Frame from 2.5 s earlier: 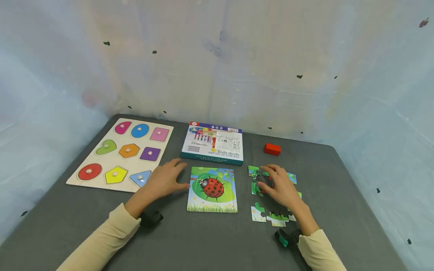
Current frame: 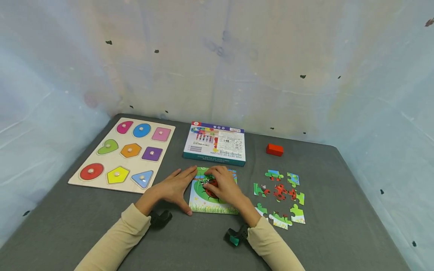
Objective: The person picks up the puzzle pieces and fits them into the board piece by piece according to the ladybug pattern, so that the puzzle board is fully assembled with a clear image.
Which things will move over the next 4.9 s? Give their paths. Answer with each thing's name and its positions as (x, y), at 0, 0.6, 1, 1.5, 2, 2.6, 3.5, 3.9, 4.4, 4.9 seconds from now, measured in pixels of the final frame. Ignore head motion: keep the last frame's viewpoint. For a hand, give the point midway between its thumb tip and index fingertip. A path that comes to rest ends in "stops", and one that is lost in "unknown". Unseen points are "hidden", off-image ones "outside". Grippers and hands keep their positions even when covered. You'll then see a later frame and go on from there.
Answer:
blue and green edge puzzle piece: (274, 175) (274, 175) (274, 175) (274, 175) (274, 175) (274, 175) (274, 175) (273, 174) (271, 174) (259, 169)
right hand: (201, 181) (198, 180) (200, 179) (199, 178) (200, 177) (204, 177) (271, 172) (270, 175) (269, 175) (256, 170)

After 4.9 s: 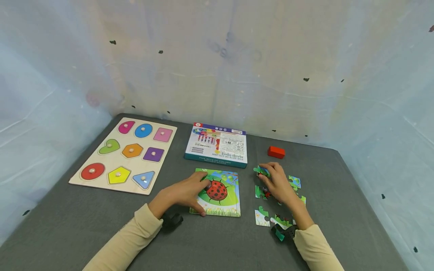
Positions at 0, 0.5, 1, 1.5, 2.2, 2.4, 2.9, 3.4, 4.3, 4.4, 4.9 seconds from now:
blue and green edge puzzle piece: (262, 172) (228, 175) (216, 178) (216, 179) (216, 178) (217, 176) stops
right hand: (257, 172) (221, 176) (211, 180) (210, 181) (210, 180) (214, 178) (217, 178) (238, 173) (293, 180) stops

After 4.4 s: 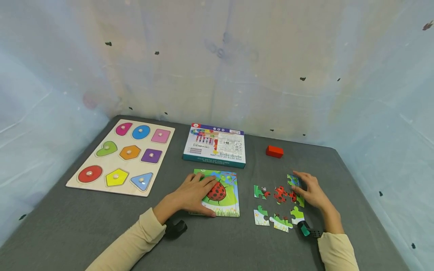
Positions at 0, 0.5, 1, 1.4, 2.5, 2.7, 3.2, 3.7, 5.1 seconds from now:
blue corner puzzle piece: (293, 181) (294, 181) (280, 175) (250, 174) (229, 179) stops
right hand: (291, 180) (290, 182) (277, 176) (246, 177) (223, 183) (223, 183) (222, 183) (222, 182) (257, 188)

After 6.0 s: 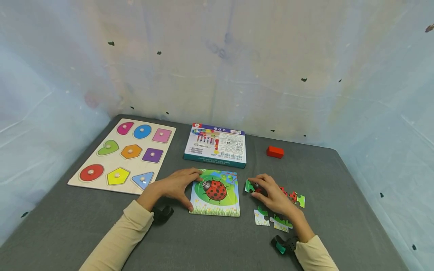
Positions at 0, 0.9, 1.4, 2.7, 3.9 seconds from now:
green puzzle piece with ladybug head: (252, 187) (205, 189) stops
left hand: (196, 196) (196, 195) (197, 190) (201, 201) (202, 204)
right hand: (248, 189) (201, 190) (197, 192) (205, 189) (263, 182)

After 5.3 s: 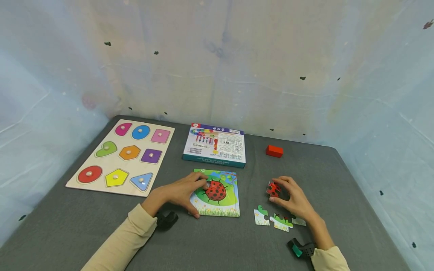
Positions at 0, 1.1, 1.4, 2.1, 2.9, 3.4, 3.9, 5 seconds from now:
red spotted puzzle piece: (273, 190) (216, 192) stops
right hand: (269, 191) (212, 194) (211, 194) (210, 194) (212, 193) (213, 191) (237, 185) (295, 195)

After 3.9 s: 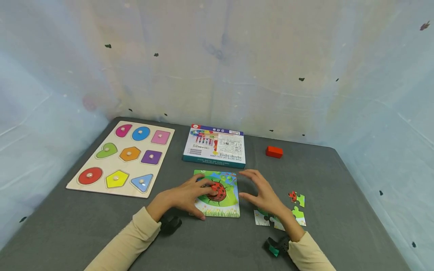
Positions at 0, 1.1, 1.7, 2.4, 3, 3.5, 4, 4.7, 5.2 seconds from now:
red and light green puzzle piece: (297, 199) (297, 199) (297, 198) (295, 196) (261, 186) (232, 192) (229, 192) stops
right hand: (238, 186) (295, 196) (299, 200) (292, 197) (257, 189) (228, 193) (221, 194) stops

